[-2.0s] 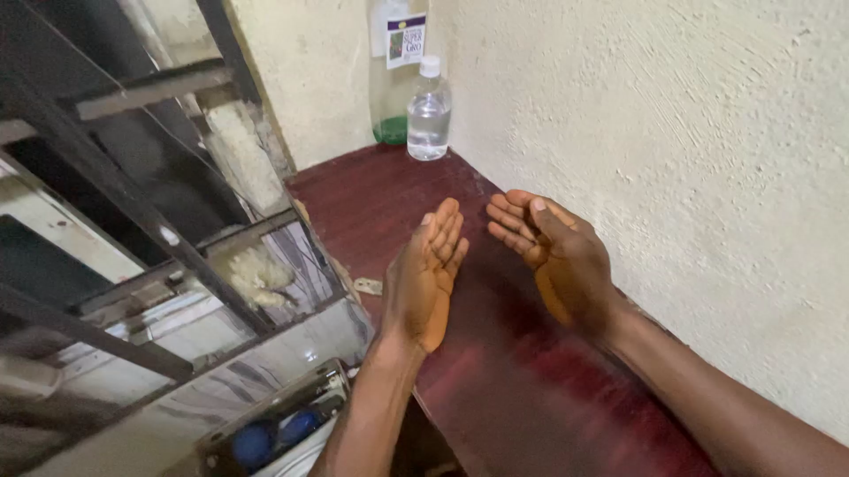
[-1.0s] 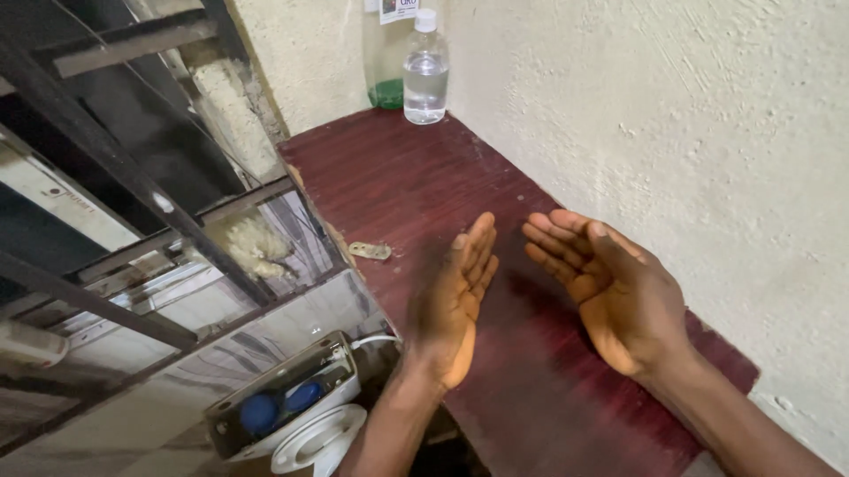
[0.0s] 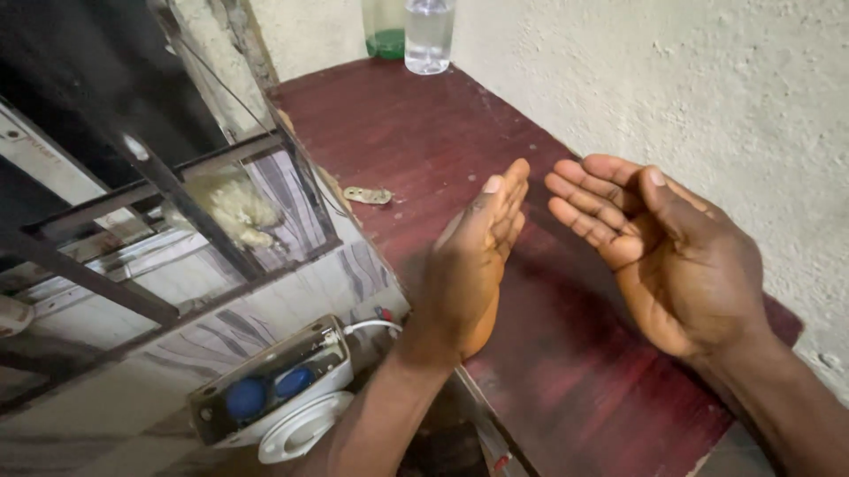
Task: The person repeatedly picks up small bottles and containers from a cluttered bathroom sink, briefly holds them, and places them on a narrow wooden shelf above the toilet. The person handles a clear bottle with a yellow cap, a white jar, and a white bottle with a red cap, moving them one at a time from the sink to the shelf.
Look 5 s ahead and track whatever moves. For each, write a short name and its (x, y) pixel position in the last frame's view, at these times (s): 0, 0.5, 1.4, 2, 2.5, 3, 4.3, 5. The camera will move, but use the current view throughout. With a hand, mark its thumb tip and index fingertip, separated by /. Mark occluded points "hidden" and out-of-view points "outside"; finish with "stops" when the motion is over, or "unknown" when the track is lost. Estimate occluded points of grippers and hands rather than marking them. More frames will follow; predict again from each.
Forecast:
left hand: (484, 187)/(521, 170) (503, 280)/(540, 235) outside outside outside outside outside outside
right hand: (658, 169)/(593, 172) (731, 264)/(644, 250) outside outside outside outside outside outside

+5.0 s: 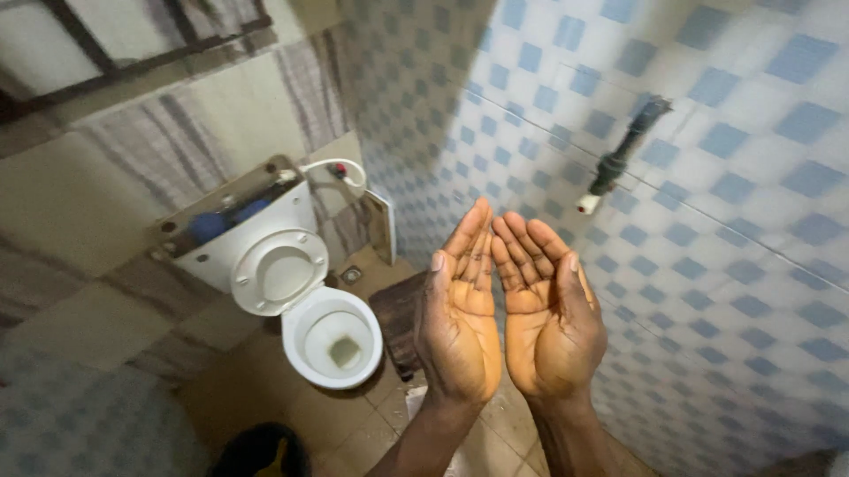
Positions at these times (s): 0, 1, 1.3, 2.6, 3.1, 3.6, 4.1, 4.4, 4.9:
left hand: (433, 257)/(477, 209) (719, 338)/(769, 291) (810, 372)/outside (759, 391)/(832, 398) (730, 406)/(805, 433) (699, 392)/(770, 424) (732, 422)/(790, 452) (767, 474)/outside outside
right hand: (578, 255)/(533, 224) outside/(833, 330) outside outside outside outside outside outside outside

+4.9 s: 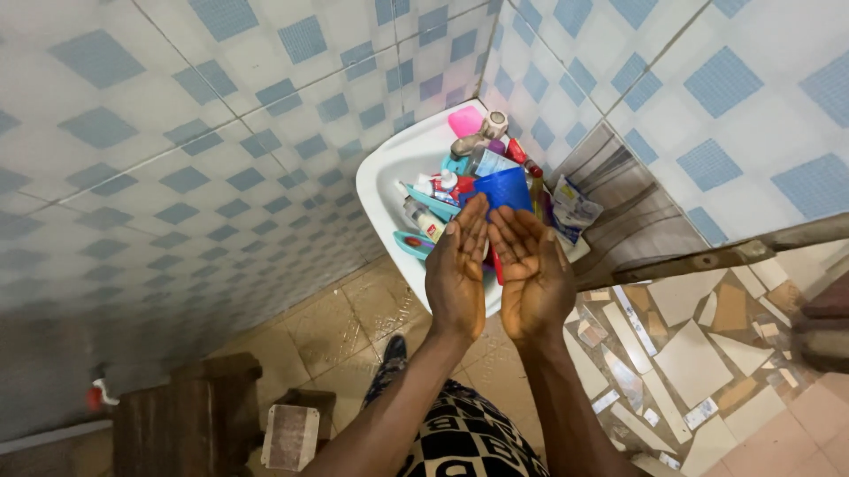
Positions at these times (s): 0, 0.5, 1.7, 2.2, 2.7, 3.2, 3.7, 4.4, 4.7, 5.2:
clear bottle with yellow cap and blue label: (492, 163) (492, 163) (492, 163) (492, 163) (523, 165) (517, 146) (488, 135) (442, 172) (434, 194) (468, 229)
left hand: (445, 226)/(475, 201) (459, 189)/(477, 178) (489, 169)/(494, 163) (481, 151)/(490, 145) (497, 144)/(493, 152) (475, 134)/(484, 135) (422, 139)/(442, 126) (348, 187)/(376, 161) (342, 213)/(369, 182) (419, 243)/(411, 214)
right hand: (555, 231)/(522, 214) (584, 198)/(564, 183) (588, 179)/(574, 171) (588, 182)/(574, 176) (574, 174)/(553, 186) (584, 153)/(557, 154) (568, 152)/(539, 141) (519, 173)/(509, 153) (495, 185)/(490, 163) (521, 217)/(516, 190)

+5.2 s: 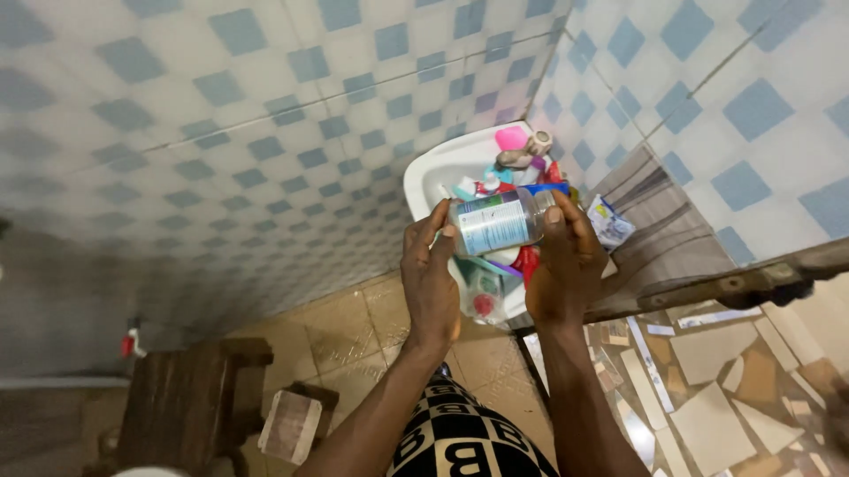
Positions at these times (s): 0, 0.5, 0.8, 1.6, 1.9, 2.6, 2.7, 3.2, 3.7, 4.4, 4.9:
clear bottle with yellow cap and blue label: (500, 223) (525, 249) (478, 278) (311, 368) (224, 414) (80, 409) (80, 395) (64, 377) outside outside outside
left hand: (449, 226)/(446, 200) (473, 259)/(454, 229) (420, 298)/(400, 259) (269, 395)/(256, 345) (183, 439)/(188, 383) (64, 441)/(77, 390) (61, 432)/(77, 384) (44, 428)/(55, 381) outside outside outside
right hand: (555, 216)/(555, 192) (571, 227)/(559, 203) (533, 230)/(501, 207) (398, 275)/(366, 248) (315, 305)/(292, 276) (162, 289)/(143, 287) (157, 278)/(138, 275) (123, 259)/(110, 264) (34, 313)/(33, 326) outside outside

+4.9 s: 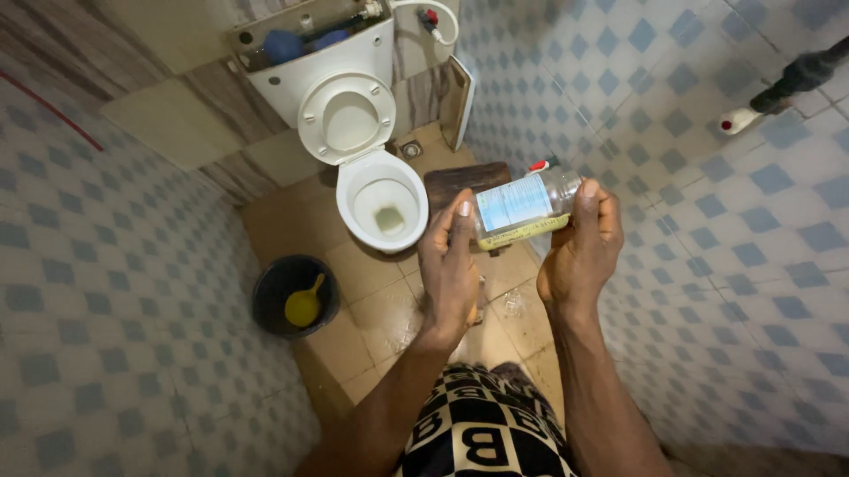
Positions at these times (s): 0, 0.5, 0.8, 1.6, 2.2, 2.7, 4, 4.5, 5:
clear bottle with yellow cap and blue label: (523, 208) (487, 192) (492, 174) (511, 109) (569, 35) outside outside outside outside
left hand: (463, 208)/(472, 188) (427, 189)/(445, 176) (431, 175)/(444, 163) (454, 107)/(473, 102) (510, 31)/(520, 31) outside outside outside outside
right hand: (595, 188)/(574, 184) (560, 172)/(537, 168) (567, 155)/(535, 155) (574, 85)/(553, 93) (643, 9)/(618, 6) outside outside outside outside

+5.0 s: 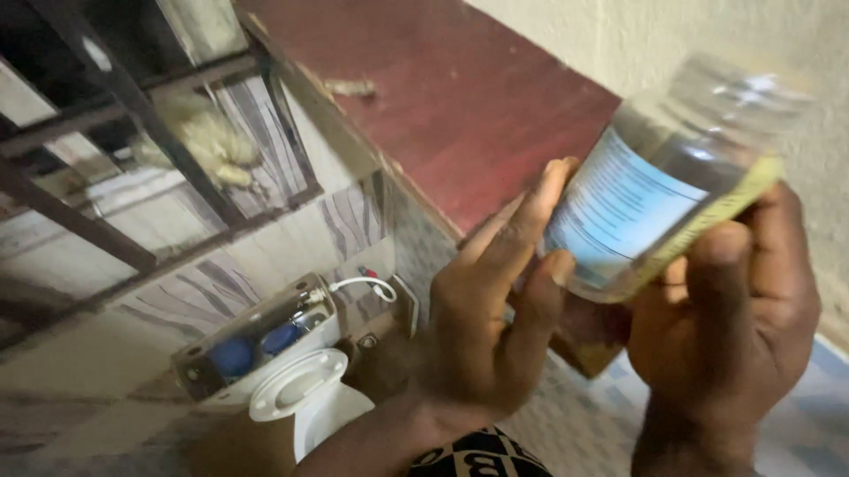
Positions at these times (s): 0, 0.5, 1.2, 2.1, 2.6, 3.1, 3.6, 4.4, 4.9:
clear bottle with yellow cap and blue label: (659, 186) (555, 55) (516, 41) (518, 23) (508, 19) outside outside outside outside
left hand: (556, 259)/(548, 178) (495, 102)/(503, 32) (481, 66)/(480, 4) (500, 54)/(482, 6) (487, 54)/(509, 9) (477, 32)/outside (464, 23)/outside outside outside
right hand: (735, 250)/(690, 197) (582, 80)/(589, 14) (532, 71)/(542, 10) (532, 41)/outside (516, 51)/(538, 29) (503, 33)/(521, 3) (493, 29)/outside (484, 17)/outside (474, 11)/outside

